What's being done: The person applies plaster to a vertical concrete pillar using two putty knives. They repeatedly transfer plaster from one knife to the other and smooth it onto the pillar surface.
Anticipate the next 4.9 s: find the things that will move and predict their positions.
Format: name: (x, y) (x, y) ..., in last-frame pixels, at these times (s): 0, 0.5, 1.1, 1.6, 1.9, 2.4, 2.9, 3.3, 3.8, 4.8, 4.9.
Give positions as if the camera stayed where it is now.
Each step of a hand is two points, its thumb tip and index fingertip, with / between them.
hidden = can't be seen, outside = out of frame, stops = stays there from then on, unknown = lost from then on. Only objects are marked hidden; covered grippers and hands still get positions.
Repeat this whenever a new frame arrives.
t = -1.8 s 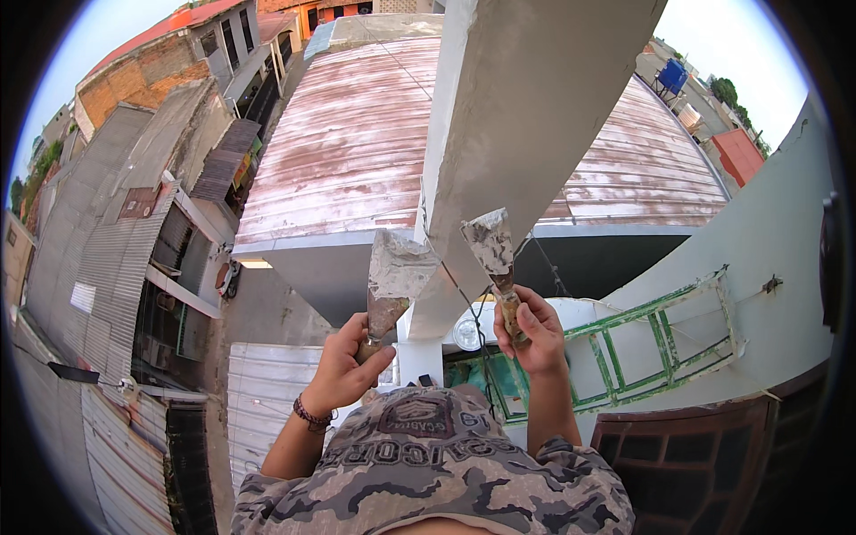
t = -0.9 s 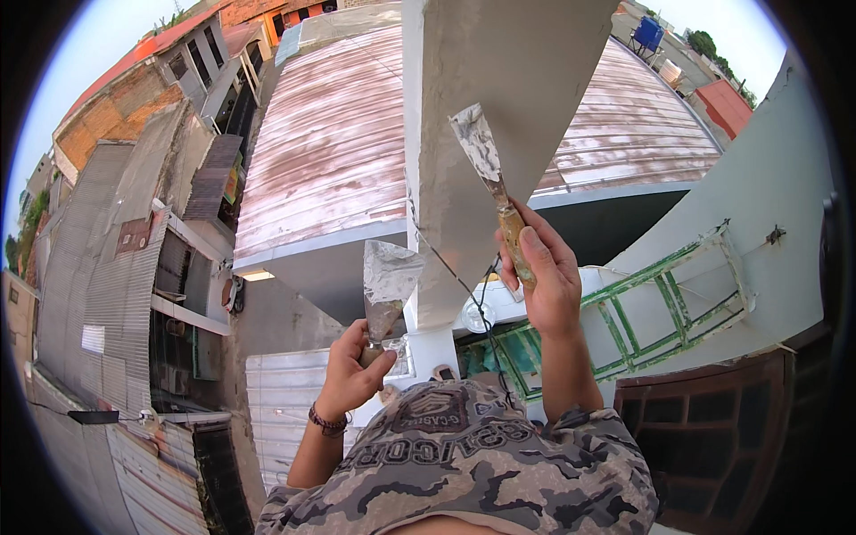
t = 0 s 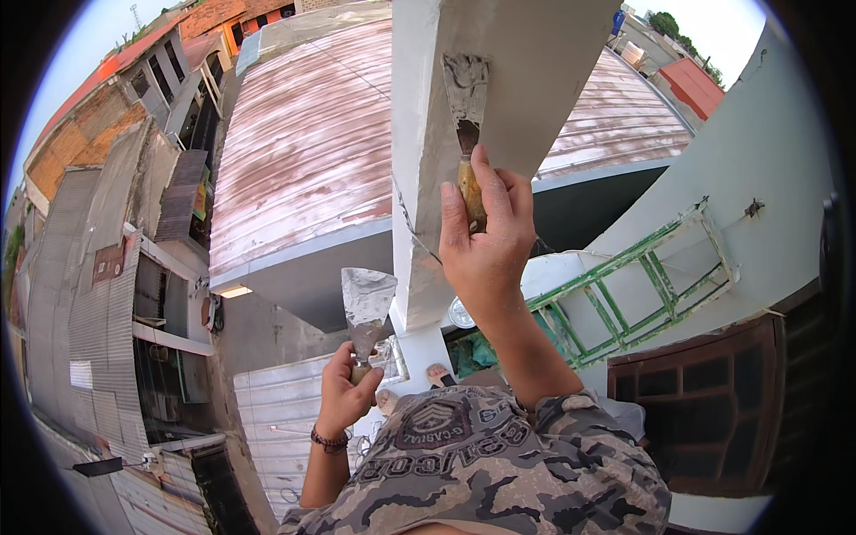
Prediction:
wide-blade putty knife: (365, 321) (366, 315) (366, 316) (365, 316) (364, 319) (365, 322) (360, 324) (357, 329) (353, 335) (350, 347) (343, 340)
narrow putty knife with wooden handle: (468, 136) (507, 136) (490, 128) (476, 137) (539, 133) (474, 158) (452, 169) (456, 183) (391, 182) (376, 202) (384, 225)
left hand: (382, 370)/(373, 348) (381, 365)/(373, 344) (380, 364)/(374, 345) (380, 365)/(373, 347) (381, 367)/(374, 349) (381, 369)/(374, 352) (376, 370)/(369, 354) (375, 372)/(367, 356) (371, 373)/(364, 358) stops
right hand: (452, 191)/(480, 152) (496, 196)/(521, 157) (483, 179)/(507, 144) (470, 194)/(493, 155) (533, 183)/(545, 159) (481, 204)/(498, 176) (434, 202)/(453, 191) (436, 196)/(454, 184) (346, 210)/(392, 192) (343, 240)/(378, 208) (354, 270)/(386, 228)

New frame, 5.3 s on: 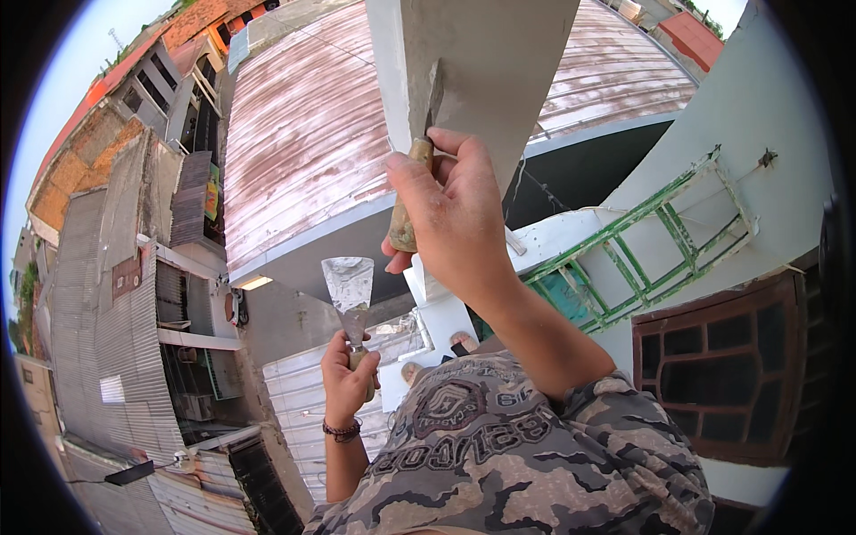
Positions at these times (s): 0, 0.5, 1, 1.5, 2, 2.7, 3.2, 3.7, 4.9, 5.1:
wide-blade putty knife: (352, 309) (356, 324) (354, 304) (352, 284) (382, 281) (377, 289) (379, 289) (382, 287) stops
narrow putty knife with wooden handle: (425, 139) (370, 174) (443, 192) (499, 208) (591, 12) outside hidden outside outside outside
left hand: (376, 353)/(367, 337) (378, 350)/(369, 336) (376, 350)/(366, 334) (386, 312)/(370, 300) (418, 312)/(400, 302) (412, 318)/(395, 309) (415, 316)/(398, 309) (417, 317)/(401, 307) stops
right hand: (389, 164)/(421, 147) (331, 206)/(371, 179) (312, 275)/(330, 230) (536, 227)/(506, 205) (617, 56)/(603, 27) outside unknown

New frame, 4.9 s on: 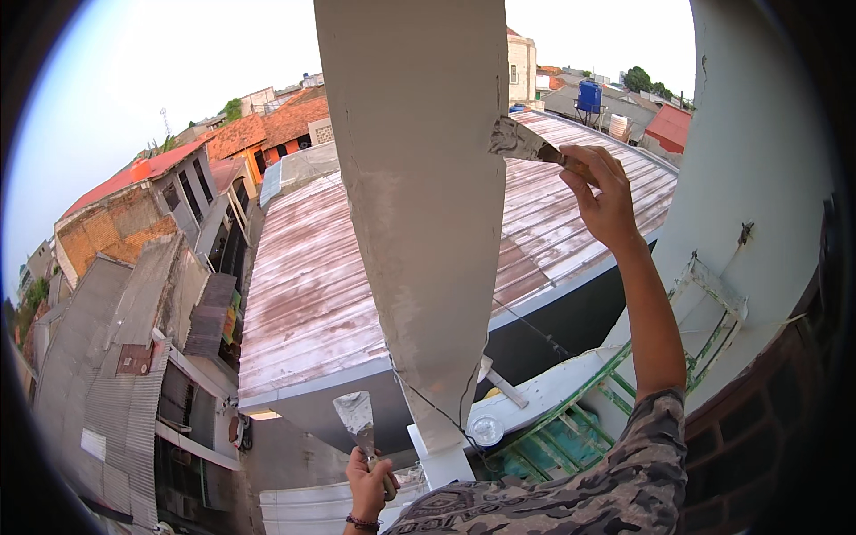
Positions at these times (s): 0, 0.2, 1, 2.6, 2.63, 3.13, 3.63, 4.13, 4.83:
narrow putty knife with wooden handle: (546, 152) (565, 129) (545, 108) (574, 103) (575, 105) (552, 105) (562, 109) (550, 92) (536, 142)
right hand: (566, 171)/(564, 150) (571, 151)/(571, 124) (557, 125)/(554, 105) (597, 117)/(584, 93) (599, 119)/(588, 94) (572, 118)/(564, 101) (590, 124)/(578, 98) (576, 115)/(571, 90) (557, 171)/(559, 145)

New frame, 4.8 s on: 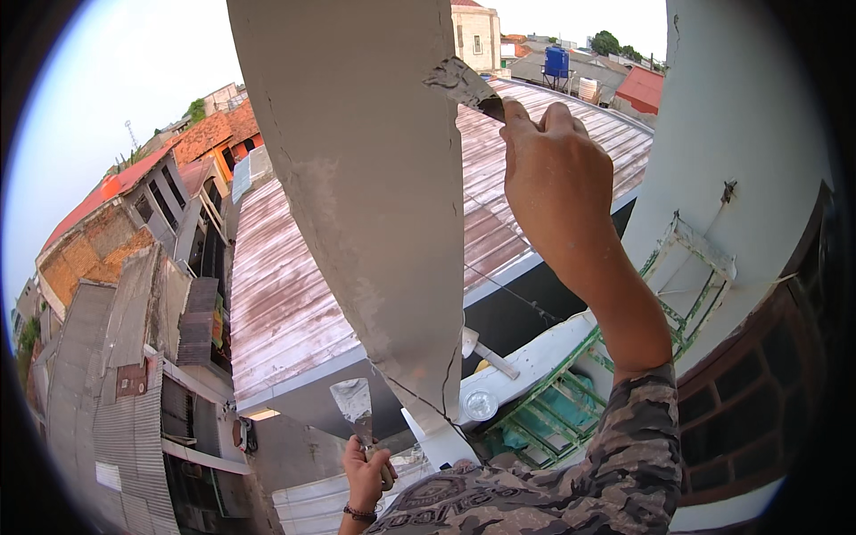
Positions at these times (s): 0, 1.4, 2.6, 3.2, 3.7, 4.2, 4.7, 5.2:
wide-blade putty knife: (360, 424) (346, 429) (351, 424) (346, 427) (343, 430) (341, 434) (342, 435) (350, 426)
narrow putty knife with wooden handle: (488, 104) (485, 27) (489, 81) (482, 48) (486, 31) (492, 69) (544, 162) (501, 146)
left hand: (386, 450)/(374, 442) (370, 446)/(359, 435) (377, 451)/(366, 442) (374, 452)/(362, 446) (371, 456)/(359, 449) (371, 459)/(359, 452) (370, 460)/(358, 452) (384, 452)/(369, 444)
right hand: (515, 135)/(516, 106) (504, 41)/(495, 19) (516, 117)/(515, 103) (502, 69)/(502, 73) (507, 50)/(506, 50) (510, 97)/(511, 87) (547, 188)/(548, 170) (503, 151)/(509, 149)

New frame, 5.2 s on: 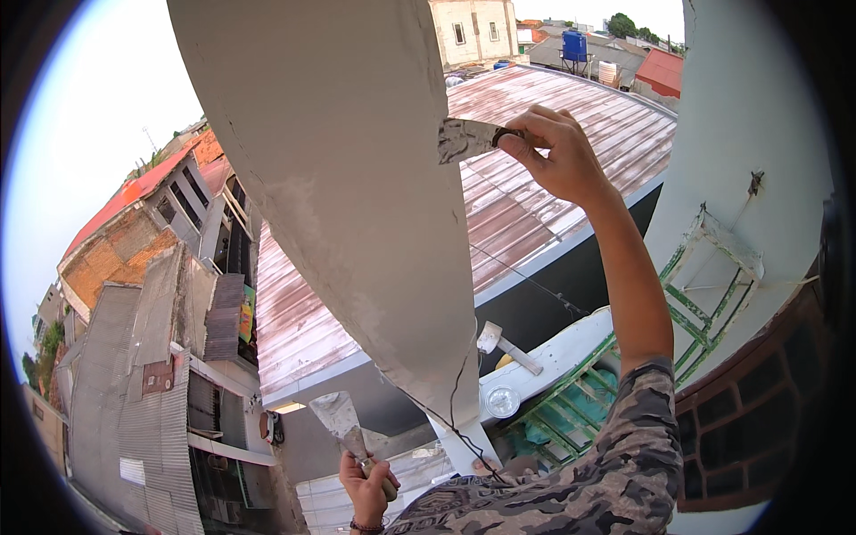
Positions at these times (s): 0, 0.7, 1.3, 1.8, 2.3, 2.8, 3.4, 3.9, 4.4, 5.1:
narrow putty knife with wooden handle: (500, 138) (508, 154) (505, 121) (531, 94) (508, 124) (501, 159) (472, 240) (401, 237) (336, 121) (365, 125)
right hand: (502, 143)/(509, 140) (519, 157)/(536, 155) (512, 128)/(536, 119) (533, 106)/(553, 95) (519, 127)/(544, 132) (511, 159)/(533, 156) (491, 260)/(478, 264) (428, 245)/(393, 229) (386, 130)/(331, 116) (430, 138)/(347, 125)

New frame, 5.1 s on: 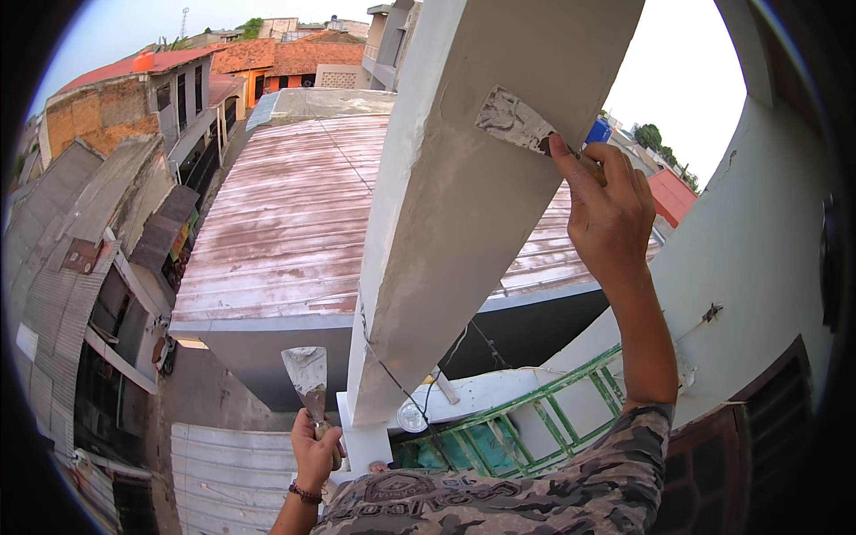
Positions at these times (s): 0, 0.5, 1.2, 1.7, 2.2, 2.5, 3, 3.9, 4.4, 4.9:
wide-blade putty knife: (312, 396) (304, 402) (297, 402) (300, 401) (304, 402) (294, 404) (296, 401) (304, 398) (301, 405) (349, 403)
narrow putty knife with wooden handle: (547, 140) (536, 141) (548, 127) (536, 104) (527, 76) (540, 122) (560, 98) (521, 155) (502, 187) (491, 353)
left hand: (338, 429)/(326, 419) (332, 435)/(318, 425) (323, 434)/(310, 425) (327, 435)/(314, 425) (330, 435)/(317, 426) (323, 436)/(309, 427) (324, 435)/(311, 425) (329, 432)/(317, 422) (326, 437)/(314, 427) (352, 447)/(340, 423)
right hand: (574, 176)/(549, 136) (568, 182)/(540, 137) (565, 171)/(555, 132) (556, 135)/(538, 104) (552, 121)/(537, 82) (560, 159)/(548, 120) (578, 141)/(567, 102) (550, 209)/(540, 153) (524, 226)/(521, 183) (510, 364)/(475, 359)

